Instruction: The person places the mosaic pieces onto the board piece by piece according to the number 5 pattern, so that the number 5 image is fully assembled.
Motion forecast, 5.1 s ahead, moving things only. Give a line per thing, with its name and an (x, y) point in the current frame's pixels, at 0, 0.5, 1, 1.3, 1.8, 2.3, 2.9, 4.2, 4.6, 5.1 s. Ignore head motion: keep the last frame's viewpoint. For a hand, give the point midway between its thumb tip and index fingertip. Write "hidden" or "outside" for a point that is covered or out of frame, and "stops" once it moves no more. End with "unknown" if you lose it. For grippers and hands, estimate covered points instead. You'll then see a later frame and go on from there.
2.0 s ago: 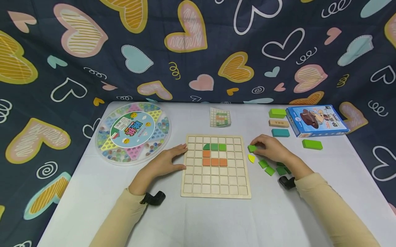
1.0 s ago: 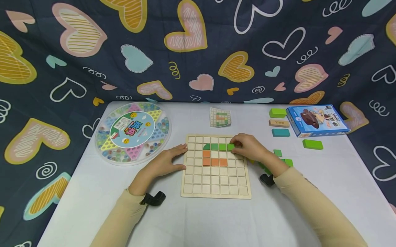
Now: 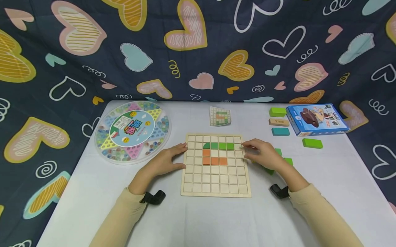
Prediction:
yellow quarter-circle tile: (251, 158) (251, 157) (252, 157) (253, 155) (256, 152) (243, 158) (231, 161) stops
right hand: (240, 151) (246, 157) (247, 158) (249, 156) (252, 150) (240, 157) (227, 159) (246, 155) (270, 149) (275, 150)

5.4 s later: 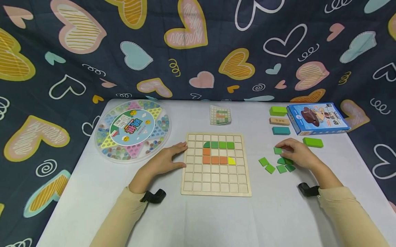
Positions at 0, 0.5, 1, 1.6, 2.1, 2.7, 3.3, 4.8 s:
medium green square tile: (278, 150) (271, 150) (250, 162) (233, 170) stops
light green square tile: (289, 161) (289, 161) (289, 161) (289, 161) (289, 161) (289, 161) (289, 161) (279, 158)
right hand: (276, 150) (268, 150) (248, 163) (231, 171) (230, 170) (240, 166) (280, 157) (278, 160)

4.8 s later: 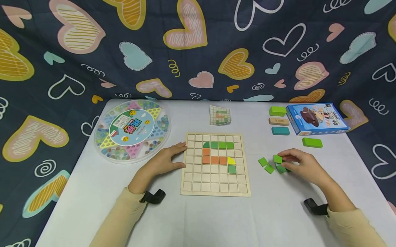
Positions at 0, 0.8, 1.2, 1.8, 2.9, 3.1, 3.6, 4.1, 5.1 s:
light green square tile: (278, 158) (240, 176) (233, 178) stops
dark green quarter-circle tile: (290, 168) (290, 168) (290, 168) (290, 168) (289, 168) (288, 167) (289, 168) (283, 167) (240, 183)
right hand: (277, 160) (239, 177) (232, 179) (233, 178) (286, 166) (284, 167) (285, 169) (280, 167) (237, 183)

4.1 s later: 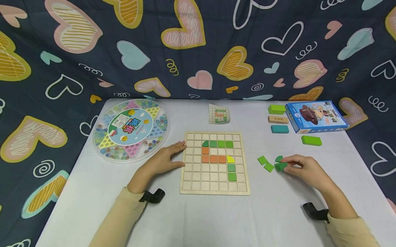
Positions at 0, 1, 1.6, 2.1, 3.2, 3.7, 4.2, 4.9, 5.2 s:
dark green quarter-circle tile: (282, 166) (239, 181) (233, 186) stops
light green square tile: (262, 161) (262, 161) (262, 161) (262, 161) (262, 160) (261, 158) (259, 157) (242, 168) (228, 183)
right hand: (279, 165) (236, 182) (229, 187) (230, 184) (259, 157) (258, 156) (257, 157) (241, 170) (227, 184)

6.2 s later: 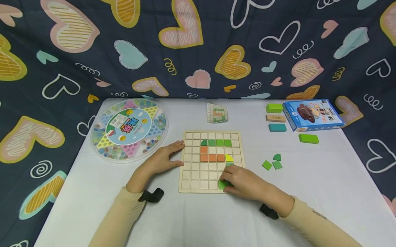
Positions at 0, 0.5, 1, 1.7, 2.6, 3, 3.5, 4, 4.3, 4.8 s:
light green square tile: (267, 165) (267, 165) (267, 165) (265, 165) (232, 177) (219, 181) (214, 184) stops
right hand: (220, 187) (236, 175) (262, 164) (263, 165) (231, 180) (217, 183) (211, 185) (211, 187) (212, 184) (246, 163)

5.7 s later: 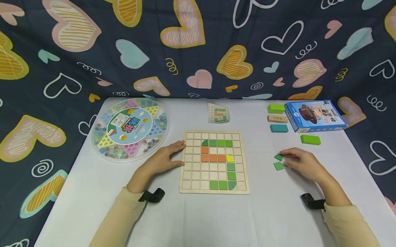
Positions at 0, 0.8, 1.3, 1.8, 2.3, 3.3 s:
dark green quarter-circle tile: (279, 157) (278, 157) (279, 156) (262, 158) (246, 168) (207, 183)
right hand: (279, 157) (278, 157) (276, 152) (260, 155) (243, 166) (204, 183)

